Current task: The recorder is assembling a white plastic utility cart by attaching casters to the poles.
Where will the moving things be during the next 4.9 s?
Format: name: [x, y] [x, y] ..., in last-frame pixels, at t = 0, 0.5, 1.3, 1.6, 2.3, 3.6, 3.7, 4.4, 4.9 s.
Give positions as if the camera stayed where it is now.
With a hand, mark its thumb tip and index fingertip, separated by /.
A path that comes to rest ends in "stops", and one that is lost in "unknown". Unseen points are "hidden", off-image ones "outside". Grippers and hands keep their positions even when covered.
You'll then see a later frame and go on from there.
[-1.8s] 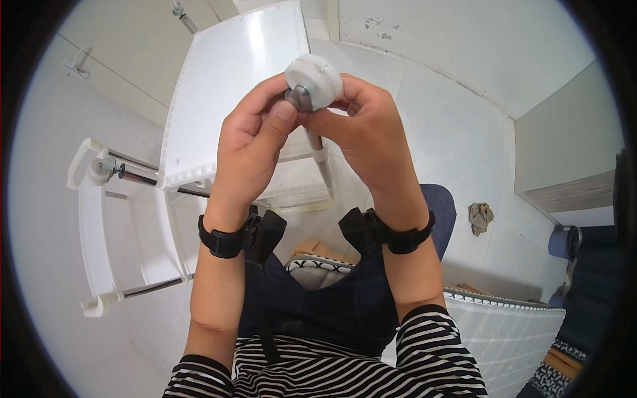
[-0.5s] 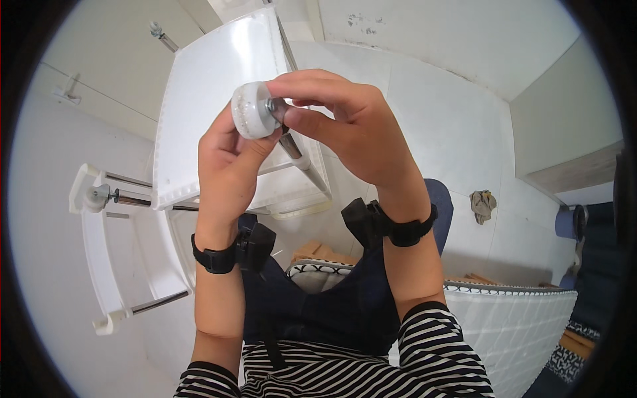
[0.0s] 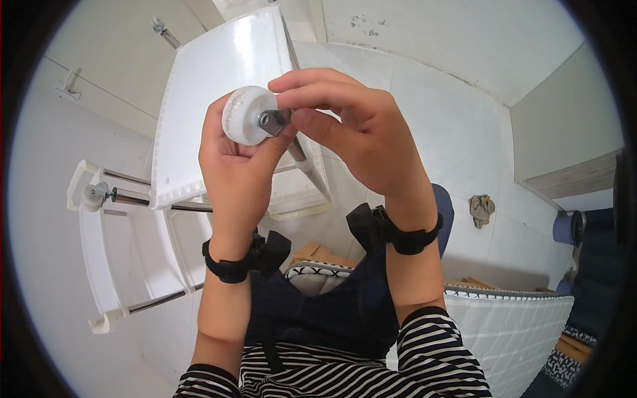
white plastic utility cart: [219, 95] [210, 102] [205, 116] [206, 114] [205, 117] [194, 123] [195, 125] [203, 122] [204, 125]
white swivel caster: [255, 116] [257, 112] [269, 90] [276, 88] [286, 89] [302, 100] [302, 104] [284, 91] [301, 80]
left hand: [288, 128]/[264, 91] [288, 131]/[264, 97] [294, 123]/[282, 108] [291, 130]/[291, 104] [295, 129]/[301, 112] [318, 136]/[314, 115] [315, 135]/[310, 114] [310, 135]/[282, 115] [310, 137]/[292, 114]
right hand: [299, 117]/[284, 104] [288, 136]/[290, 124] [298, 129]/[290, 114] [298, 128]/[294, 114] [302, 118]/[303, 54] [304, 131]/[316, 103] [302, 130]/[315, 102] [308, 120]/[296, 77] [298, 122]/[307, 77]

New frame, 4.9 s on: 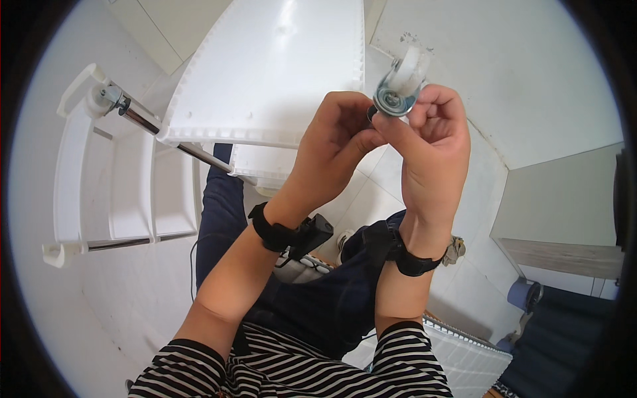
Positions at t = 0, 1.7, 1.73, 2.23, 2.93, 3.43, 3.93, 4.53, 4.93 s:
white plastic utility cart: [274, 72] [262, 72] [263, 72] [262, 67] [261, 70] [261, 69] [258, 67] [257, 56] [263, 57]
white swivel caster: [402, 82] [392, 92] [394, 92] [404, 81] [419, 98] [410, 105] [398, 95] [391, 88] [395, 90]
right hand: [384, 117]/[405, 80] [392, 119]/[414, 76] [393, 120]/[414, 75] [379, 117]/[414, 71] [386, 125]/[409, 70] [387, 121]/[406, 74] [386, 123]/[416, 86] [388, 123]/[418, 102] [389, 127]/[402, 83]

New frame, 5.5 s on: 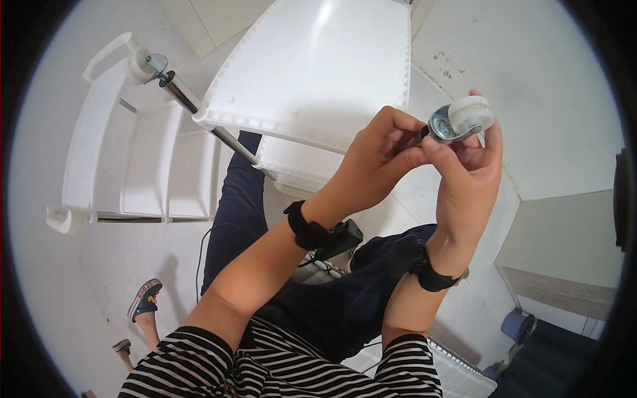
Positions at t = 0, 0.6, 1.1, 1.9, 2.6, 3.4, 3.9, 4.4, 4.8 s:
white plastic utility cart: [314, 70] [318, 71] [320, 70] [320, 71] [320, 73] [321, 67] [337, 63] [336, 67] [359, 49]
white swivel caster: [462, 119] [462, 128] [455, 131] [448, 117] [453, 115] [467, 121] [483, 130] [475, 142] [379, 104]
left hand: [424, 158]/[421, 131] [424, 154]/[414, 129] [423, 153]/[414, 130] [427, 159]/[418, 136] [424, 158]/[413, 131] [428, 165]/[419, 136] [424, 150]/[411, 134] [401, 158]/[403, 155] [345, 147]/[341, 140]
right hand: [436, 139]/[465, 101] [430, 144]/[446, 109] [425, 142]/[447, 108] [431, 147]/[447, 109] [432, 148]/[467, 102] [429, 142]/[462, 112] [447, 127]/[459, 93] [420, 110]/[401, 109] [443, 120]/[434, 117]

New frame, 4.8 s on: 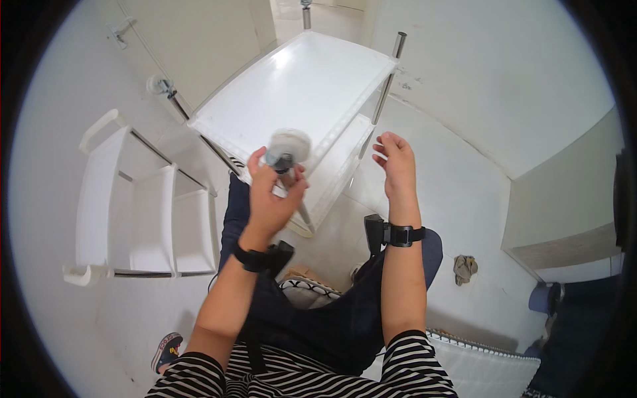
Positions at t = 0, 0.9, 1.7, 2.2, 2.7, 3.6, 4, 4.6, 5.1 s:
white plastic utility cart: [291, 104] [307, 155] [312, 145] [286, 154] [276, 153] [266, 163] stops
white swivel caster: [287, 150] hidden [147, 115] [138, 135] [132, 143] [130, 149] stops
white swivel caster: hidden outside [473, 361] [460, 231] [442, 205] [433, 218] [429, 207] [422, 199] [434, 194]
left hand: [301, 183]/[296, 178] [202, 140]/[201, 132] [172, 136]/[163, 133] [391, 233]/[397, 189] [421, 222]/[414, 210] [423, 221]/[415, 209] [422, 221]/[414, 213] [423, 218]/[417, 206] [422, 222]/[418, 209]
right hand: [386, 135]/[380, 135] outside [470, 360]/[468, 361] [459, 223]/[459, 220] [425, 194]/[441, 196] [406, 208]/[425, 202] [395, 198]/[428, 194] [417, 224]/[420, 192] [419, 213]/[437, 196]

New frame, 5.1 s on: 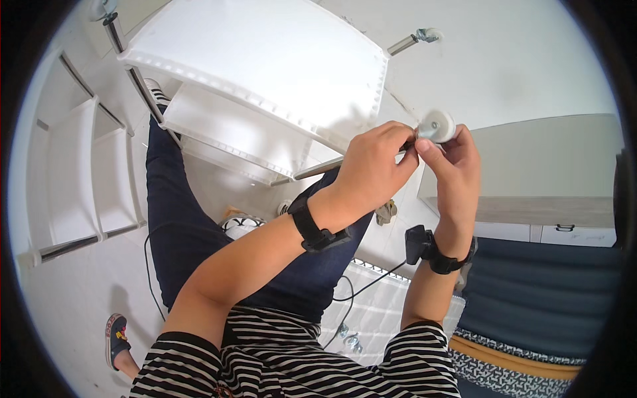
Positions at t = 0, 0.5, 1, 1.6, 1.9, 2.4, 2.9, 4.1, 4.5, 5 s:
white plastic utility cart: [264, 66] [262, 66] [260, 68] [258, 64] [259, 61] [250, 59] [251, 60] [261, 60] [255, 62] [254, 65]
white swivel caster: [435, 127] [433, 125] [439, 128] [440, 138] [441, 145] [441, 150] [437, 148] [441, 150] [440, 155] [435, 140]
left hand: [414, 150]/[410, 139] [415, 144]/[411, 137] [413, 145]/[411, 137] [412, 154]/[410, 143] [401, 158]/[397, 145] stops
right hand: [422, 140]/[433, 130] [414, 131]/[419, 116] [423, 124]/[420, 111] [430, 143]/[437, 125] [427, 147]/[441, 134] [415, 157]/[425, 123] [408, 148]/[428, 126] [408, 153]/[438, 126] [410, 154]/[442, 131] [413, 152]/[443, 132]

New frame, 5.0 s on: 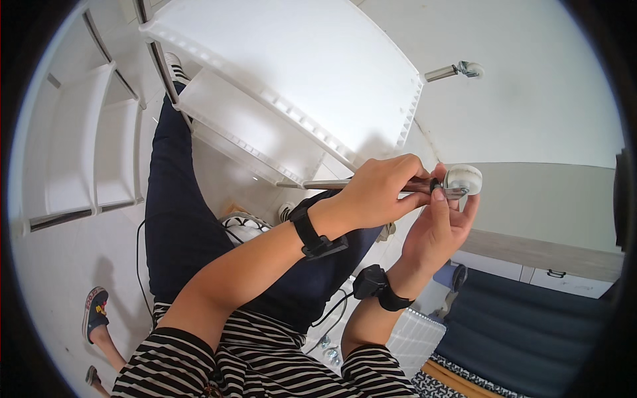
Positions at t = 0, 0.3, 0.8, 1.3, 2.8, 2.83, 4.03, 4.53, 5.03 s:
white plastic utility cart: [294, 65] [292, 67] [294, 69] [298, 68] [294, 67] [293, 66] [289, 71] [281, 66] [276, 60]
white swivel caster: [461, 181] [465, 180] [465, 187] [462, 196] [459, 197] [460, 197] [468, 183] [438, 171] [365, 146]
left hand: [421, 195]/[418, 178] [422, 196]/[417, 179] [421, 196]/[419, 179] [422, 196]/[419, 179] [419, 197]/[416, 179] [419, 197]/[416, 179] [379, 196]/[381, 178] [204, 146]/[208, 148] [211, 132]/[214, 129]
right hand: [438, 189]/[468, 173] [433, 184]/[464, 169] [435, 188]/[470, 174] [437, 192]/[468, 175] [431, 187]/[459, 176] [431, 187]/[458, 176] [404, 195]/[430, 180] [326, 171]/[320, 171] [300, 169]/[295, 174]

